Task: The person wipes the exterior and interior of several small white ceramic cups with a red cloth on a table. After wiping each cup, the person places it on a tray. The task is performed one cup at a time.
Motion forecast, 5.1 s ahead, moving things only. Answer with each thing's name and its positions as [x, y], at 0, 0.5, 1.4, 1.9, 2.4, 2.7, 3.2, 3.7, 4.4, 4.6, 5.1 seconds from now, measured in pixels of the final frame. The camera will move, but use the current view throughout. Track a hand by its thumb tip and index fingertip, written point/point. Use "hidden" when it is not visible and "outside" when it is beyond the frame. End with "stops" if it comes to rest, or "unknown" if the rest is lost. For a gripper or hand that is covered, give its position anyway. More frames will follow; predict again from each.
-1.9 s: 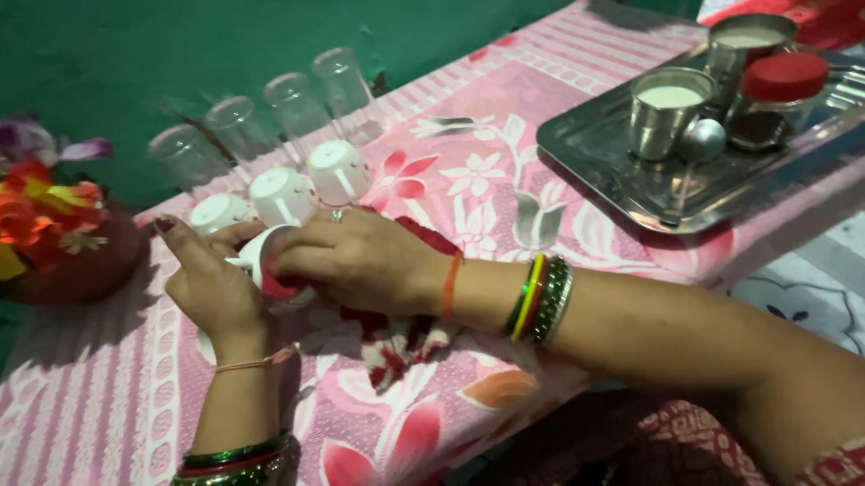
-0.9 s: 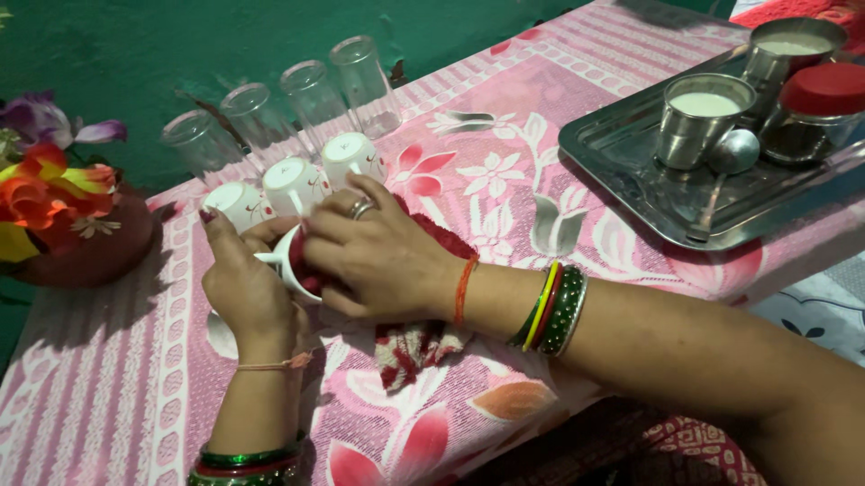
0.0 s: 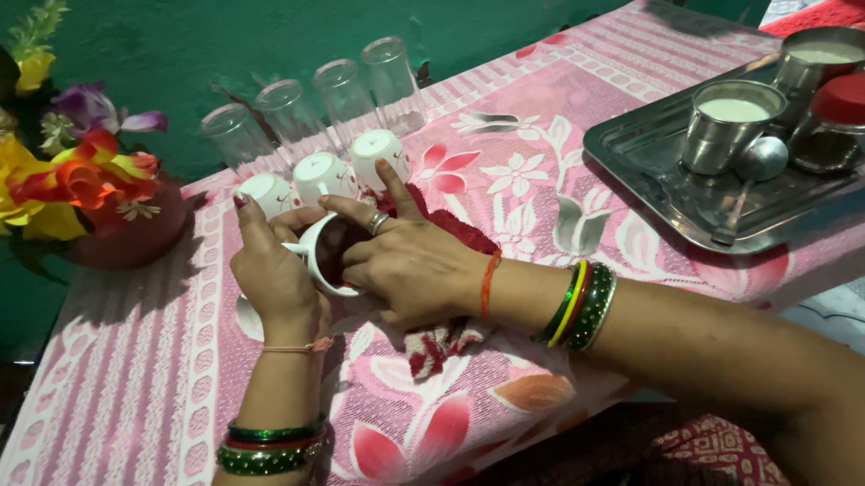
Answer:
small white ceramic cup: [328, 254] [323, 253] [321, 249] [315, 250] [316, 239] [305, 231] [309, 228] [291, 219] [269, 208] [306, 204] [389, 138]
red and white cloth: [443, 297] [442, 297] [440, 298] [439, 300] [441, 286] [434, 289] [436, 302] [417, 278] [418, 288] [429, 281] [429, 281]
left hand: [236, 203]/[304, 226] [232, 208]/[304, 215] [228, 207]/[294, 213] [219, 207]/[287, 208] [205, 204]/[270, 236] [190, 209]/[270, 202] [237, 196]/[268, 183] [284, 208]/[307, 179] [229, 209]/[259, 188] [275, 209]/[294, 184] [371, 211]/[382, 209]
right hand: [387, 309]/[358, 288] [380, 309]/[342, 282] [374, 301]/[354, 271] [366, 305]/[348, 272] [366, 288]/[333, 253] [394, 238]/[385, 239] [372, 260]/[323, 239] [358, 270]/[290, 243] [359, 279]/[351, 236] [345, 262]/[348, 145] [379, 169]/[403, 103]

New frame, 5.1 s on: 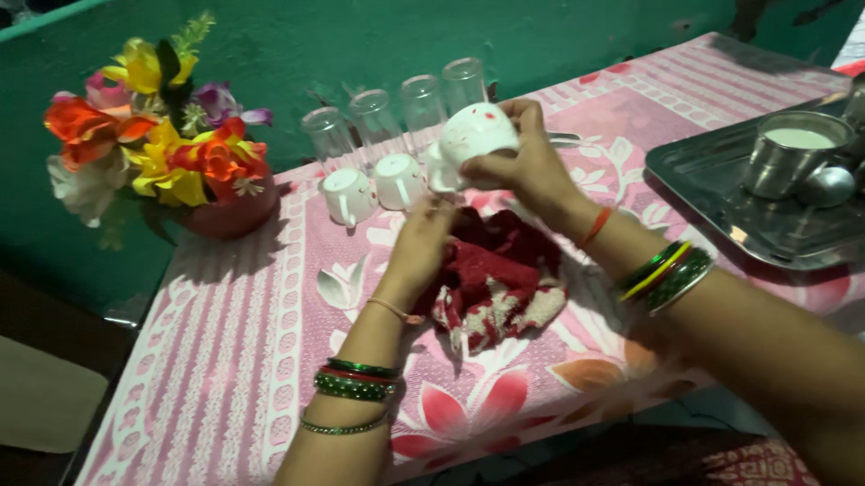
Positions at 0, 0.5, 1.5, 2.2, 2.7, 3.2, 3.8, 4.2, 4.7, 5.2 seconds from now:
small white ceramic cup: [477, 139] [390, 145] [362, 163] [366, 156] stops
left hand: [448, 209]/[457, 208] [478, 225]/[461, 235] [478, 225]/[452, 226] [474, 236]/[451, 244] [378, 242]/[383, 219] [451, 215]/[454, 191] [402, 329]/[345, 274] outside/[224, 465] outside outside
right hand: [468, 167]/[498, 106] [372, 152]/[394, 124] [341, 163]/[368, 157] [345, 182]/[350, 124] [376, 253]/[386, 238] [392, 252]/[391, 226] [425, 283]/[442, 201] outside/[263, 402] outside/[250, 483] outside

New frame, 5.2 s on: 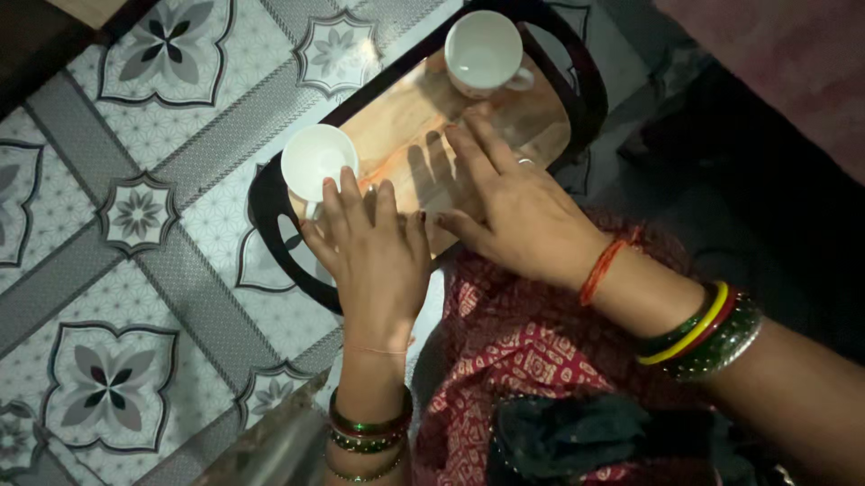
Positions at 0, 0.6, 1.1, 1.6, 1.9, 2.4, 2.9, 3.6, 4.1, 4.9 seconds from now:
red and white cloth: outside outside outside outside outside outside outside outside [814, 10] outside
black-rimmed orange marbled tray: [422, 149] [431, 155] [424, 171] [351, 139] [358, 110] [467, 73] [536, 26] [534, 53] stops
small white ceramic cup: [484, 54] [484, 54] [503, 63] outside outside outside outside outside outside outside
small white ceramic cup: [319, 163] [319, 163] [308, 154] [203, 97] [229, 74] outside outside outside stops
left hand: [416, 214]/[384, 184] [373, 224]/[298, 176] [257, 200]/[243, 192] [195, 126]/[194, 126] [217, 60]/[222, 65] outside outside outside outside outside
right hand: [446, 222]/[460, 122] [555, 147]/[569, 110] [574, 166]/[584, 134] [585, 132]/[586, 86] [562, 135]/[566, 90] [657, 143]/[681, 85] [690, 111]/[730, 43] [756, 85]/outside outside outside

